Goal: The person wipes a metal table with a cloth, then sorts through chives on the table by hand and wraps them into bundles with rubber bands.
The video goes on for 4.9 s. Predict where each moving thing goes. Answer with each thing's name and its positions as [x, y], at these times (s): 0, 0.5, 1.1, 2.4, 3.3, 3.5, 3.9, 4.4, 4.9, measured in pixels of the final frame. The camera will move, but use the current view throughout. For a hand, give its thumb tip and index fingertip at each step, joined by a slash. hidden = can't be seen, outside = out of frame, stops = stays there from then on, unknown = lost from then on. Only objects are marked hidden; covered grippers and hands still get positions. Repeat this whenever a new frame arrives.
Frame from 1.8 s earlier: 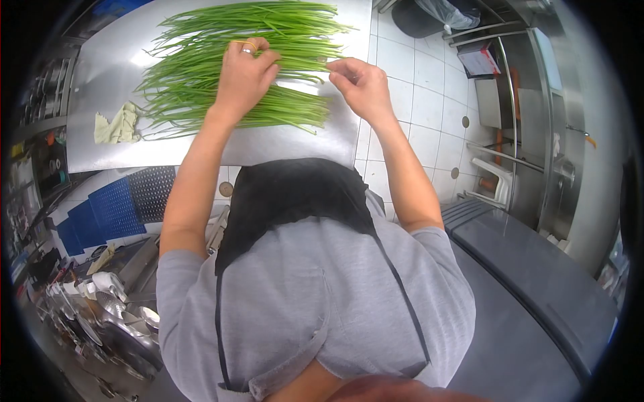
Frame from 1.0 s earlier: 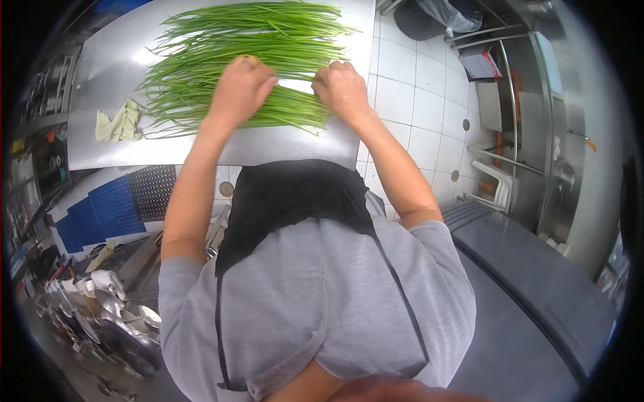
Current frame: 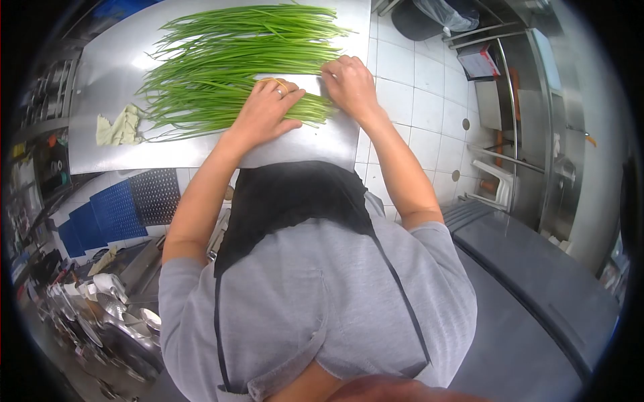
yellow rubber band: [277, 82] [273, 74] [269, 56] [270, 68] [254, 60] [264, 68] [264, 69] [271, 65] [267, 75]
left hand: [298, 123]/[304, 91] [294, 91]/[296, 76] [288, 76]/[290, 72] [294, 91]/[297, 74] [286, 75]/[287, 64] [282, 89]/[282, 80] [283, 87]/[285, 77] [291, 95]/[290, 75] [289, 117]/[293, 84]
right hand: [325, 75]/[325, 70] [318, 76]/[319, 73] [326, 76]/[324, 71] [338, 91]/[339, 89] [333, 84]/[336, 83] [333, 94]/[334, 91] [328, 75]/[326, 71] [332, 85]/[327, 81] [327, 70]/[331, 70]

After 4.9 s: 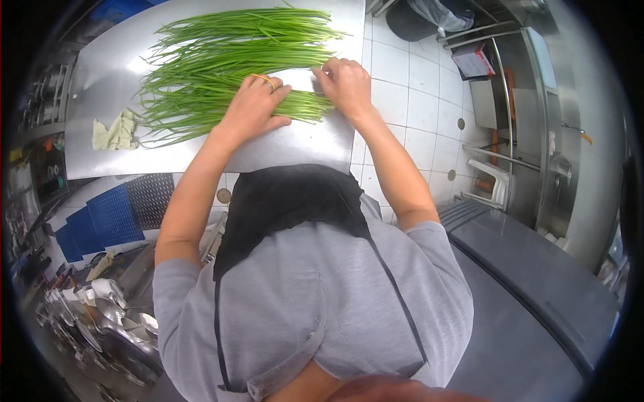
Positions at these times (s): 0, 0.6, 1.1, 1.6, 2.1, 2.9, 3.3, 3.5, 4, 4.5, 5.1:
yellow rubber band: [263, 78] [252, 79] [243, 80] [256, 84] [261, 89] [259, 85] [250, 54] [246, 48] hidden hidden [262, 80]
left hand: [285, 121]/[289, 87] [251, 80]/[247, 59] [283, 115]/[285, 75] [292, 121]/[295, 80] [294, 116]/[294, 85] [293, 113]/[293, 85] [279, 69]/[281, 55] [267, 65]/[266, 60] [215, 77]/[211, 74] [178, 80]/[174, 65] [281, 97]/[282, 89]
right hand: [323, 73]/[327, 73] [336, 72]/[337, 70] [326, 97]/[327, 96] [328, 96]/[324, 93] [324, 92]/[321, 90] [325, 65]/[324, 61] [328, 62]/[323, 57] [341, 70]/[338, 64] [325, 88]/[322, 81] [327, 75]/[325, 72] [306, 69]/[308, 63]

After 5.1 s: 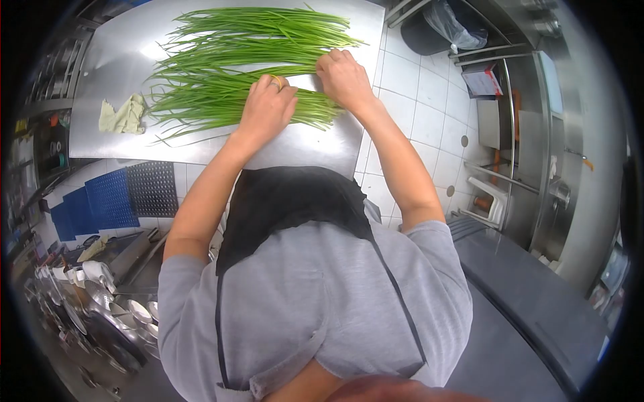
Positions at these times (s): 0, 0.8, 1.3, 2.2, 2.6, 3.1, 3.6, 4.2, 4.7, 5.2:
yellow rubber band: [276, 79] [278, 57] [289, 55] [294, 62] [288, 64] [282, 59] [285, 55] [285, 60] [282, 75] [276, 86]
left hand: [294, 98]/[295, 91] [288, 68]/[296, 55] [299, 72]/[299, 68] [300, 78]/[303, 75] [304, 82]/[304, 78] [299, 76]/[302, 67] [301, 74]/[301, 68] [301, 81]/[301, 76] [303, 120]/[311, 79] [307, 118]/[307, 81]
right hand: [320, 73]/[323, 68] [324, 69]/[323, 67] [334, 77]/[337, 76] [332, 72]/[332, 71] [330, 72]/[332, 70] [328, 74]/[329, 74] [340, 70]/[333, 64] [337, 87]/[334, 85] [333, 89]/[329, 87] [335, 103]/[351, 82]

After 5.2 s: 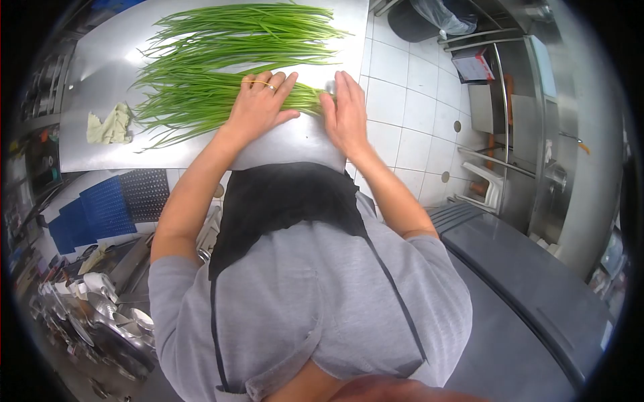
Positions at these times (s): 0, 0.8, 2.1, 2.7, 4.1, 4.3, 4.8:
left hand: [295, 113]/[293, 76] [294, 114]/[293, 87] [287, 90]/[289, 72] stops
right hand: [323, 97]/[339, 74] [312, 66]/[311, 64] [314, 80]/[311, 71] [309, 100]/[314, 97] [325, 76]/[320, 72] [323, 73]/[319, 68] [313, 86]/[309, 81]

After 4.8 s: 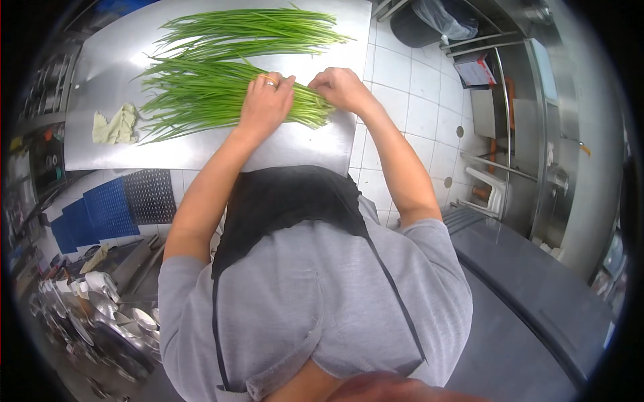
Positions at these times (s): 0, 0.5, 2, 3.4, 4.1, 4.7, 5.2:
left hand: [291, 92]/[292, 80] [289, 92]/[293, 79] [285, 86]/[286, 69] [284, 86]/[283, 83] [286, 85]/[288, 59] [286, 84]/[286, 72] [286, 86]/[284, 78]
right hand: [316, 90]/[312, 86] [311, 95]/[311, 93] [305, 61]/[306, 56] [320, 51]/[321, 48] [317, 63]/[317, 60] [318, 76]/[315, 74] [318, 59]/[318, 54]

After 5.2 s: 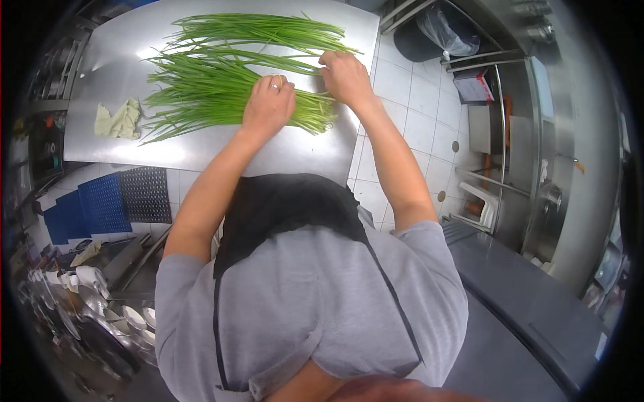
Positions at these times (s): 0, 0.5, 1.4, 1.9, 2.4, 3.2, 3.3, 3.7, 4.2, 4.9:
yellow rubber band: hidden hidden hidden hidden [279, 83] [250, 87] [245, 89] [263, 64] [277, 79] [277, 85]
left hand: [292, 94]/[290, 86] [291, 92]/[296, 76] [291, 92]/[293, 81] [290, 93]/[291, 80] [291, 92]/[297, 76] [246, 74]/[245, 60] [246, 80]/[242, 64] [294, 91]/[286, 54] [303, 128]/[304, 72] [304, 122]/[302, 77]
right hand: [324, 70]/[325, 66] [324, 83]/[318, 78] [322, 93]/[318, 92] [330, 63]/[329, 60] [326, 70]/[327, 65] [326, 75]/[325, 70] [324, 74]/[324, 71] [323, 84]/[319, 78] [332, 87]/[328, 84] [318, 116]/[325, 89]

